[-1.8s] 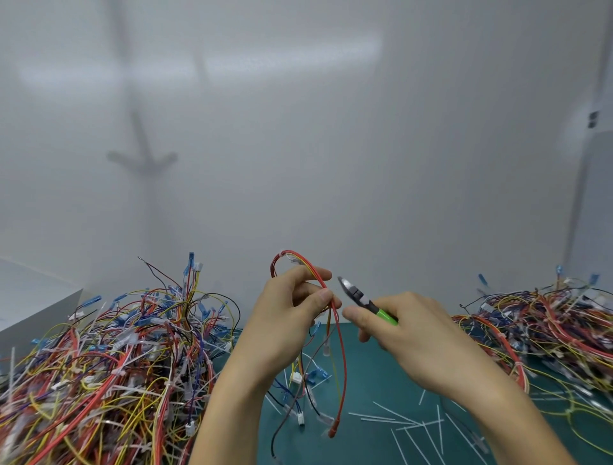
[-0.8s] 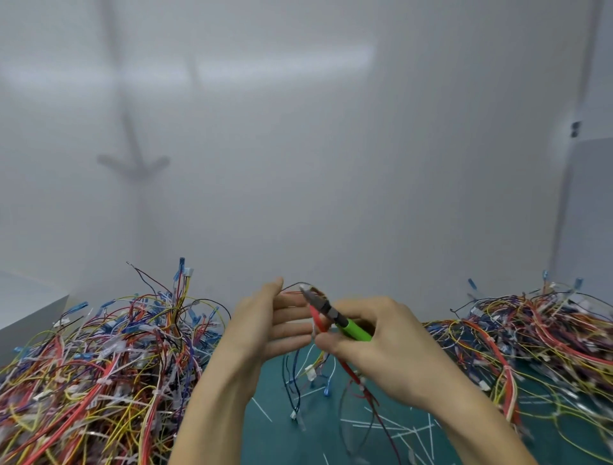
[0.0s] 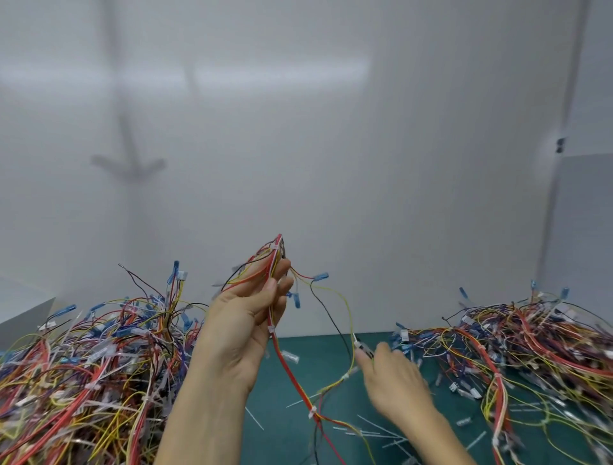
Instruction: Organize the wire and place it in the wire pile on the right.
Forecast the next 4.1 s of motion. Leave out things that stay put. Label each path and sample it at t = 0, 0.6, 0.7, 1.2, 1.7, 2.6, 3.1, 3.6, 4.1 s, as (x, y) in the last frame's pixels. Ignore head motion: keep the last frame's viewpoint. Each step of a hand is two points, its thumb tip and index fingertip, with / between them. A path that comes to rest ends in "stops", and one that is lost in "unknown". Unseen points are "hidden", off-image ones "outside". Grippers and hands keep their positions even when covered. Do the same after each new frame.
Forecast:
green-handled cutting pliers: (372, 357) (380, 400) (374, 402) stops
multicolored wire harness with trimmed zip ties: (274, 312) (273, 301) (272, 300) (355, 290) (346, 307) (308, 310) (328, 298) (362, 290) (378, 301)
left hand: (280, 283)/(283, 259) (278, 271)/(284, 245) (277, 268)/(284, 246) (333, 320)/(360, 293) (252, 349)/(287, 316) (317, 268)/(332, 251) (314, 286)/(343, 244) (292, 287)/(294, 261) (355, 317)/(363, 301)
right hand: (356, 346)/(374, 358) (337, 383)/(360, 372) (338, 366)/(356, 362) (385, 221)/(342, 251) (362, 265)/(350, 270) (349, 266)/(336, 265) (323, 260)/(322, 246) (387, 244)/(365, 245) (381, 247)/(361, 248)

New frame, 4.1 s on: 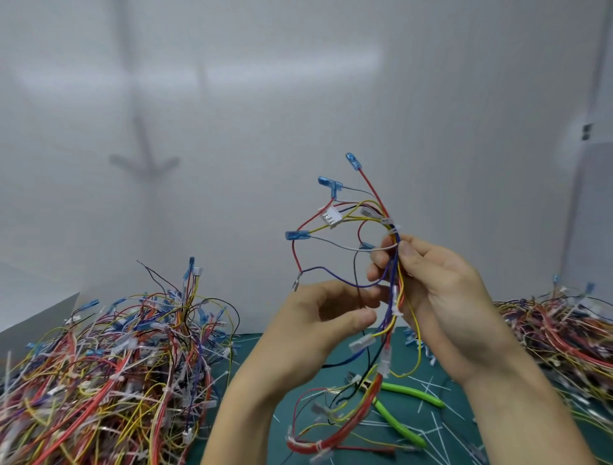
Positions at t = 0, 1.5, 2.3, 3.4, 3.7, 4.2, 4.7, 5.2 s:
multicolored wire harness with trimmed zip ties: (393, 297) (376, 293) (386, 303) (343, 308) (354, 303) (363, 301) (302, 315) (299, 310)
left hand: (368, 313)/(377, 297) (338, 282)/(353, 287) (339, 290)/(321, 272) (356, 289)/(355, 272) (368, 294)/(358, 290) (366, 311)/(361, 318) (304, 272)/(310, 271) (296, 257)/(305, 256)
right hand: (395, 243)/(375, 243) (381, 251)/(375, 249) (398, 242)/(398, 240) (339, 280)/(334, 260) (356, 276)/(352, 260) (370, 265)/(362, 252) (377, 315)/(367, 324) (331, 333)/(335, 345)

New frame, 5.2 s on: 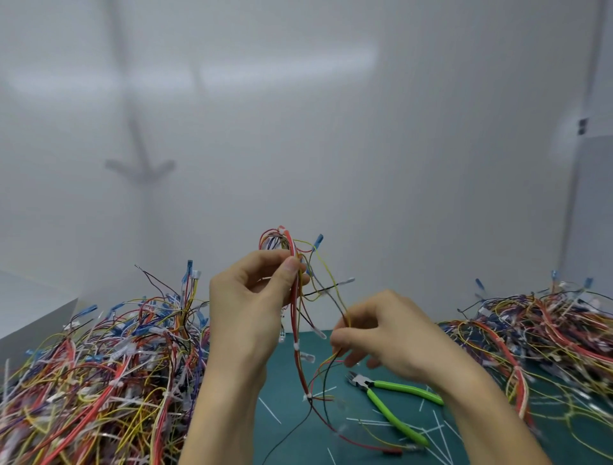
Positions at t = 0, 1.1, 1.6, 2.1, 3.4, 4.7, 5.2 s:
multicolored wire harness with trimmed zip ties: (297, 312) (318, 306) (357, 282) (364, 274) (314, 323) (350, 302) (375, 281)
left hand: (293, 259)/(302, 258) (325, 269)/(330, 268) (363, 322)/(351, 271) (349, 343)/(351, 343) (267, 261)/(301, 280) (346, 287)/(333, 292) (355, 370)/(344, 334)
right hand: (330, 334)/(334, 346) (314, 277)/(312, 276) (373, 250)/(367, 245) (394, 238)/(386, 234) (326, 323)/(319, 325) (341, 270)/(330, 283) (386, 237)/(372, 242)

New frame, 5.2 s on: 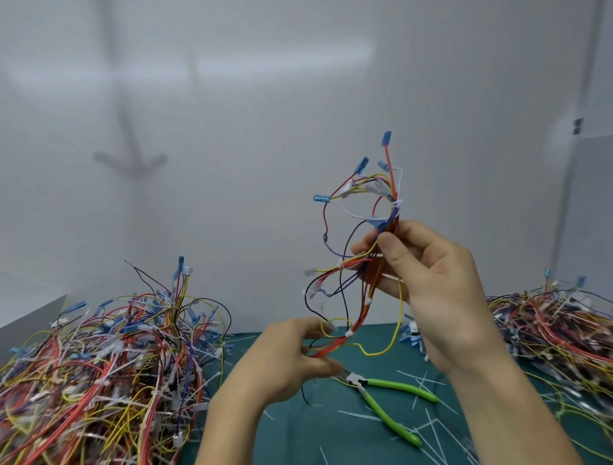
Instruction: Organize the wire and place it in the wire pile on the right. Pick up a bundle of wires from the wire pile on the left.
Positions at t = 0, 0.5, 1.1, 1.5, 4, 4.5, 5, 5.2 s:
multicolored wire harness with trimmed zip ties: (369, 278) (396, 273) (381, 278) (382, 283) hidden (545, 388) stops
left hand: (348, 369)/(338, 332) (301, 344)/(301, 352) (278, 293)/(292, 299) (271, 338)/(289, 309) unknown
right hand: (381, 234)/(367, 238) (430, 216)/(415, 216) (423, 227)/(404, 222) (418, 227)/(401, 225) (339, 263)/(335, 277) (330, 279)/(324, 292) (306, 297)/(299, 298) (299, 305)/(293, 299)

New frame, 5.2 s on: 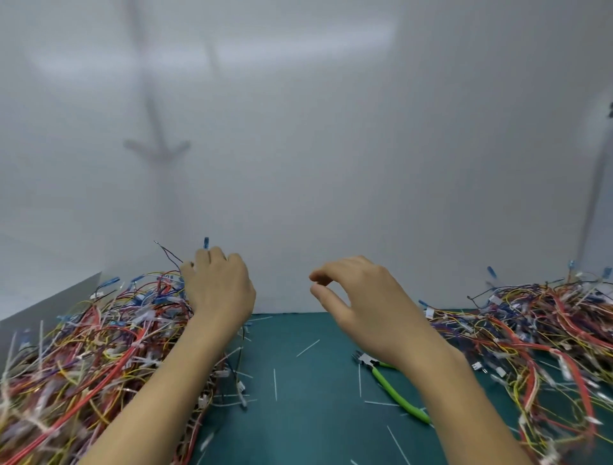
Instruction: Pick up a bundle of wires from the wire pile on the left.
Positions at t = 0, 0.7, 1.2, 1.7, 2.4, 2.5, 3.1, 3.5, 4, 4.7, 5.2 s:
multicolored wire harness with long zip tie tails: (193, 331) (193, 331) (203, 324) (211, 328) (236, 336) (246, 335) (352, 285) (425, 252) (372, 281) (376, 294) (384, 279)
left hand: (238, 275)/(229, 266) (180, 290)/(168, 288) (195, 277)/(188, 271) (221, 274)/(221, 273) (273, 309)/(262, 312) (285, 294)/(273, 298) (357, 204)/(359, 216) (362, 233)/(361, 244) (333, 233)/(342, 233) (339, 261)/(350, 261) (332, 252)/(334, 258)
right hand: (314, 282)/(308, 278) (314, 286)/(309, 286) (320, 283)/(315, 289) (320, 289)/(316, 296) (323, 298)/(322, 307) (327, 301)/(328, 311) (355, 253)/(354, 243) (435, 232)/(431, 219) (351, 294)/(352, 269) (361, 258)/(355, 267) (379, 239)/(375, 247)

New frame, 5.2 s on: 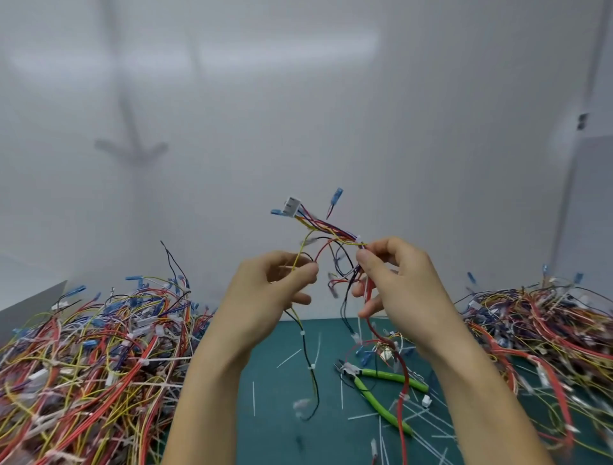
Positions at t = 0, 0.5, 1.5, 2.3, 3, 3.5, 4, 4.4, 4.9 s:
multicolored wire harness with long zip tie tails: (366, 288) (370, 283) (373, 281) (372, 277) (340, 277) (298, 288) (290, 282) (285, 277) (306, 279)
left hand: (313, 260)/(315, 266) (290, 272)/(294, 278) (289, 287)/(293, 292) (284, 241)/(290, 245) (336, 232)/(318, 238) (283, 253)/(297, 254) (272, 250)/(291, 254) (267, 245)/(278, 229) (295, 254)/(309, 234)
right hand: (361, 247)/(357, 255) (377, 237)/(369, 243) (377, 232)/(369, 236) (378, 233)/(368, 239) (347, 249)/(338, 238) (337, 270)/(316, 249) (323, 286)/(316, 285) (338, 267)/(326, 272) (324, 263)/(318, 267)

